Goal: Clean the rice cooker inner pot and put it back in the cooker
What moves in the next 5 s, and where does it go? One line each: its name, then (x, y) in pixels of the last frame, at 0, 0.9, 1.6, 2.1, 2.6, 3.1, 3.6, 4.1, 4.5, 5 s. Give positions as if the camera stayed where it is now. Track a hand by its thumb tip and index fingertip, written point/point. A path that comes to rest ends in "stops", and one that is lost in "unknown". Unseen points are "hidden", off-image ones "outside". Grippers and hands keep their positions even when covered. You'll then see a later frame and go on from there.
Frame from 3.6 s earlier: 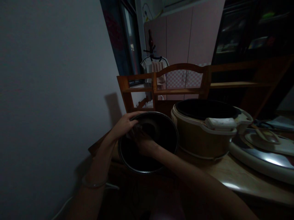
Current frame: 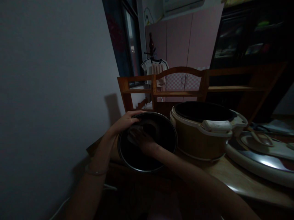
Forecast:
white paper wipe: (135, 133) (151, 129) (156, 136) (153, 140) (150, 144) (151, 139) (148, 135) (143, 133) (141, 140) (153, 138)
right hand: (138, 145)/(131, 136) (152, 139)/(151, 126) (153, 149)/(152, 139) unknown

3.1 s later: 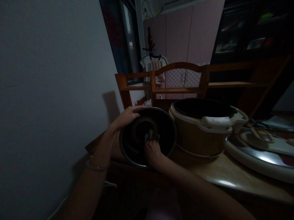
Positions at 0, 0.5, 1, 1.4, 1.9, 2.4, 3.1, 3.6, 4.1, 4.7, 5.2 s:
white paper wipe: (150, 136) (147, 132) (142, 130) (139, 137) (152, 136) (149, 121) (135, 132) (156, 126) (146, 135) (134, 146) (134, 133)
left hand: (139, 117)/(149, 108) (139, 116)/(148, 108) (138, 116)/(147, 107) (138, 116)/(147, 107) (139, 117)/(149, 108) (143, 118)/(152, 110) (144, 119)/(154, 112) (140, 118)/(150, 109) (143, 118)/(153, 110) stops
right hand: (147, 150)/(148, 149) (144, 145)/(144, 135) (143, 143)/(137, 133) (144, 149)/(135, 141) (152, 147)/(150, 145) (149, 135)/(145, 123) (140, 143)/(132, 137) (157, 136)/(149, 125) unknown

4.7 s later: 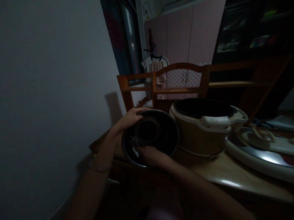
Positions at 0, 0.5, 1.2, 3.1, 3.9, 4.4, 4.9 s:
white paper wipe: (136, 145) (136, 133) (158, 128) (155, 124) (143, 126) (159, 128) (153, 127)
right hand: (143, 156)/(134, 148) (139, 140)/(131, 131) (156, 140)/(156, 140) (155, 137)/(151, 125) (143, 138)/(137, 126) (156, 142)/(153, 132) unknown

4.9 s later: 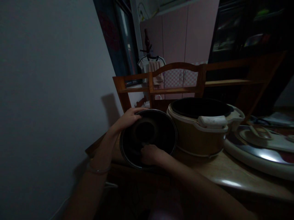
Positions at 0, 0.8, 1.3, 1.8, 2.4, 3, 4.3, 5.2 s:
white paper wipe: (151, 128) (141, 125) (156, 128) (153, 127) (149, 126) (138, 136) (145, 146) (140, 136)

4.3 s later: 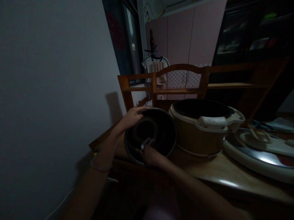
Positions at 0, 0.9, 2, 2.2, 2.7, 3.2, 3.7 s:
white paper wipe: (147, 144) (143, 133) (137, 156) (133, 154) (137, 155) (137, 154) (140, 152)
right hand: (138, 151)/(143, 144) (147, 131)/(142, 137) (137, 158)/(133, 155) (134, 155)/(131, 150) (137, 161)/(134, 159) (135, 167)/(133, 152) (139, 167)/(136, 146)

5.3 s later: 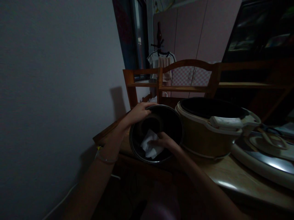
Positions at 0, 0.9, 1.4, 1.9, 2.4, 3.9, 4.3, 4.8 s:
white paper wipe: (151, 144) (155, 152) (157, 153) (157, 155) (157, 154) (151, 152) (163, 129) (148, 150)
right hand: (151, 144)/(152, 140) (159, 151)/(153, 149) (164, 149)/(158, 146) (170, 156)/(157, 155) (166, 155)/(155, 156) (157, 151)/(150, 145) (168, 137)/(162, 125) (151, 157)/(149, 158)

